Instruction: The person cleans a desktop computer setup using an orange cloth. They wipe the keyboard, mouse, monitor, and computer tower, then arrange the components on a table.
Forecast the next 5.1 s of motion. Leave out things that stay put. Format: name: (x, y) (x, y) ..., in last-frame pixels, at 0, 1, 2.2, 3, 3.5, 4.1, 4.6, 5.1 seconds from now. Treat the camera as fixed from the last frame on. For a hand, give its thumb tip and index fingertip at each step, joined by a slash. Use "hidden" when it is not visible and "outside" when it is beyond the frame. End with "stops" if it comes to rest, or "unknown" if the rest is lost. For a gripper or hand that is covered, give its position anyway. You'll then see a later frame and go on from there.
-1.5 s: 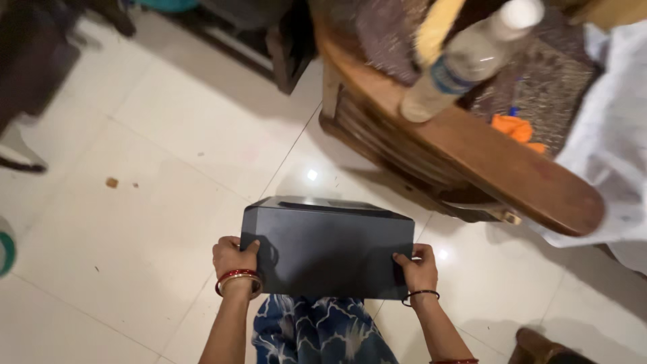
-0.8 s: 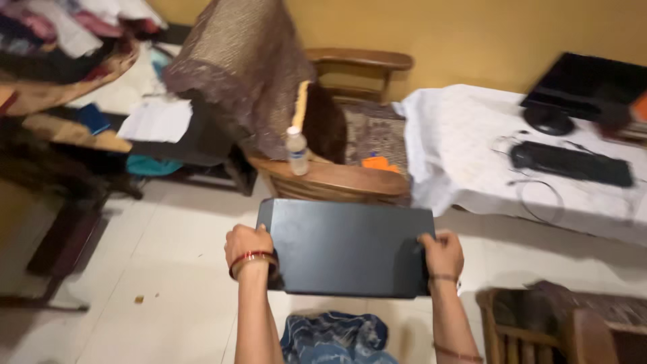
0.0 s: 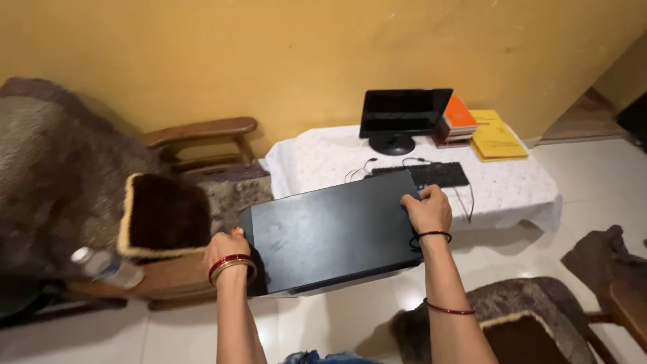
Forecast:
black computer tower: (332, 235) (316, 194) (320, 180) (350, 170) stops
orange cloth: (249, 239) (249, 239) (249, 239) (249, 239) (249, 239) (248, 260) (247, 257) (240, 235)
left hand: (239, 228)/(232, 243) (267, 176)/(261, 188) (311, 182)/(306, 191) (257, 254)/(249, 255) (240, 258)/(237, 266) (234, 259)/(232, 262) (233, 259)/(231, 261) (231, 267)/(218, 249)
right hand: (405, 201)/(420, 199) (369, 123)/(377, 120) (345, 108)/(347, 95) (282, 232)/(269, 216) (267, 262)/(255, 247) (254, 254)/(242, 242) (256, 247)/(257, 244) (268, 243)/(269, 240)

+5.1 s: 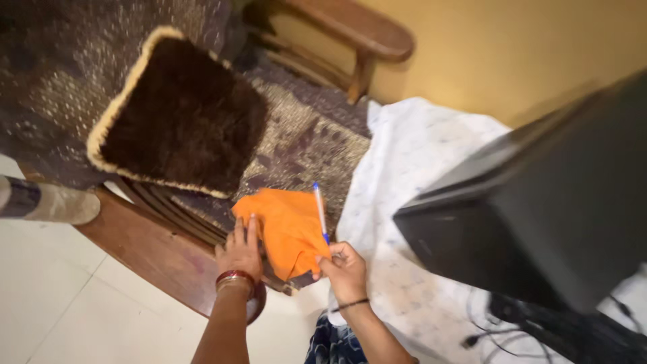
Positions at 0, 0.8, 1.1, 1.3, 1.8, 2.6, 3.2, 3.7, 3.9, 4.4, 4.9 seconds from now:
orange cloth: (286, 231) (538, 340) outside outside outside outside outside outside outside outside outside
blue-capped pen: (321, 213) outside outside outside outside outside outside outside stops
left hand: (252, 249)/(251, 211) (474, 359)/(511, 336) outside outside outside outside outside outside outside outside outside
right hand: (319, 259)/(323, 256) outside outside outside outside outside outside outside outside outside outside

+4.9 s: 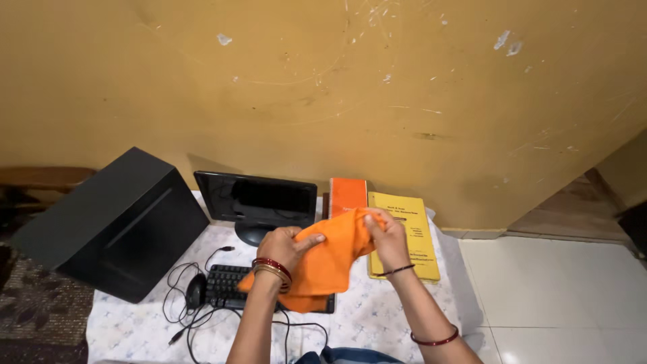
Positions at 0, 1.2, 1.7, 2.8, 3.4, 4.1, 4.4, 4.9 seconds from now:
black computer tower: (116, 224) (116, 224) (116, 224) (116, 224) (116, 224) (95, 196) (102, 199) (109, 202)
orange cloth: (321, 260) (290, 253) (298, 264) (88, 247) (60, 235) (96, 214) (94, 220) (90, 221)
left hand: (321, 242)/(303, 248) (279, 249)/(287, 235) (275, 268)/(267, 260) (59, 261)/(25, 251) (45, 243)/(25, 237) (28, 242)/outside (31, 241)/(22, 247) (22, 264)/(67, 251)
right hand: (367, 219)/(361, 214) (285, 290)/(287, 233) (300, 265)/(295, 243) (105, 250)/(81, 234) (85, 243)/(55, 236) (103, 222)/(98, 208) (104, 226)/(91, 211) (102, 229)/(89, 214)

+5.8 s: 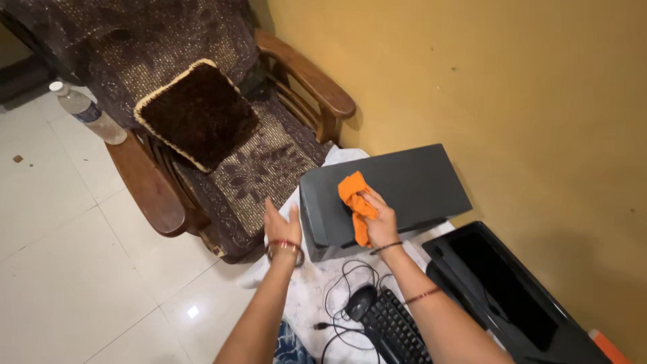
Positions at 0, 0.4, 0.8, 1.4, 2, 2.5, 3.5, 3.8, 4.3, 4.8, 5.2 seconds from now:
orange cloth: (357, 201) (358, 202) (318, 188) (329, 192) (348, 151) (367, 174) (440, 156) (455, 195) (451, 199) (425, 278) (391, 294)
left hand: (294, 207)/(266, 201) (312, 193)/(290, 173) (301, 197)/(294, 179) (300, 190)/(294, 173) (316, 190)/(301, 169) (316, 187)/(300, 167) (320, 188)/(304, 169) (320, 188)/(304, 169) (319, 189)/(302, 169) (319, 184)/(307, 163) (362, 207)/(379, 189)
right hand: (360, 213)/(359, 191) (358, 214)/(363, 191) (315, 211)/(317, 205) (336, 210)/(336, 188) (342, 174)/(345, 151) (358, 188)/(364, 181) (427, 158)/(432, 141) (436, 201)/(452, 181) (455, 188)/(463, 187) (446, 281)/(442, 276) (415, 297)/(414, 288)

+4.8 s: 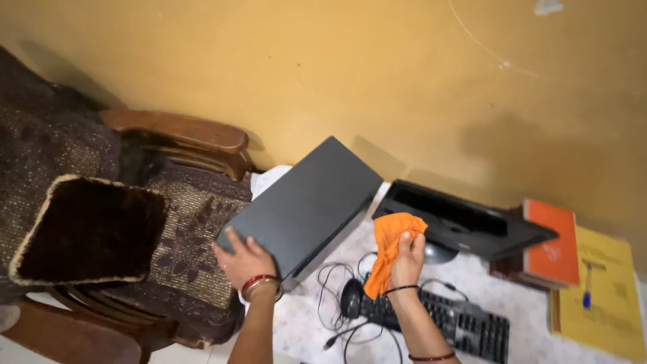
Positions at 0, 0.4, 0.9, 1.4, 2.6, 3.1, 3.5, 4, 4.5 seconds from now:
orange cloth: (392, 243) (375, 279) (357, 265) (334, 227) (313, 273) (354, 228) (320, 279) (346, 248) (344, 250)
left hand: (250, 239)/(227, 229) (299, 228)/(302, 203) (334, 220)/(346, 194) (333, 212)/(347, 194) (335, 212)/(346, 194) stops
right hand: (408, 232)/(403, 230) (394, 267)/(389, 259) (373, 256)/(375, 246) (327, 236)/(345, 226) (305, 280)/(316, 273) (358, 222)/(367, 217) (324, 274)/(331, 269) (352, 238)/(355, 233) (350, 240)/(354, 236)

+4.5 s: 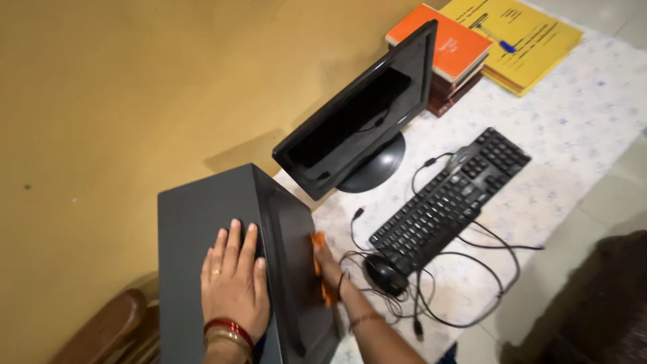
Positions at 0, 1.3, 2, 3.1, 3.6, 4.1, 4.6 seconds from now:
orange cloth: (320, 260) outside outside (193, 204) (257, 207) (256, 253) (190, 226)
left hand: (258, 260)/(251, 227) outside/(169, 322) outside (192, 207)/(182, 195) (256, 207)/(257, 206) (252, 244)/(249, 247) (186, 239)/(174, 221)
right hand: (315, 246)/(316, 237) outside (176, 353)/(167, 301) (172, 227)/(160, 182) (183, 224)/(172, 180) (182, 218)/(176, 177) (192, 255)/(185, 221)

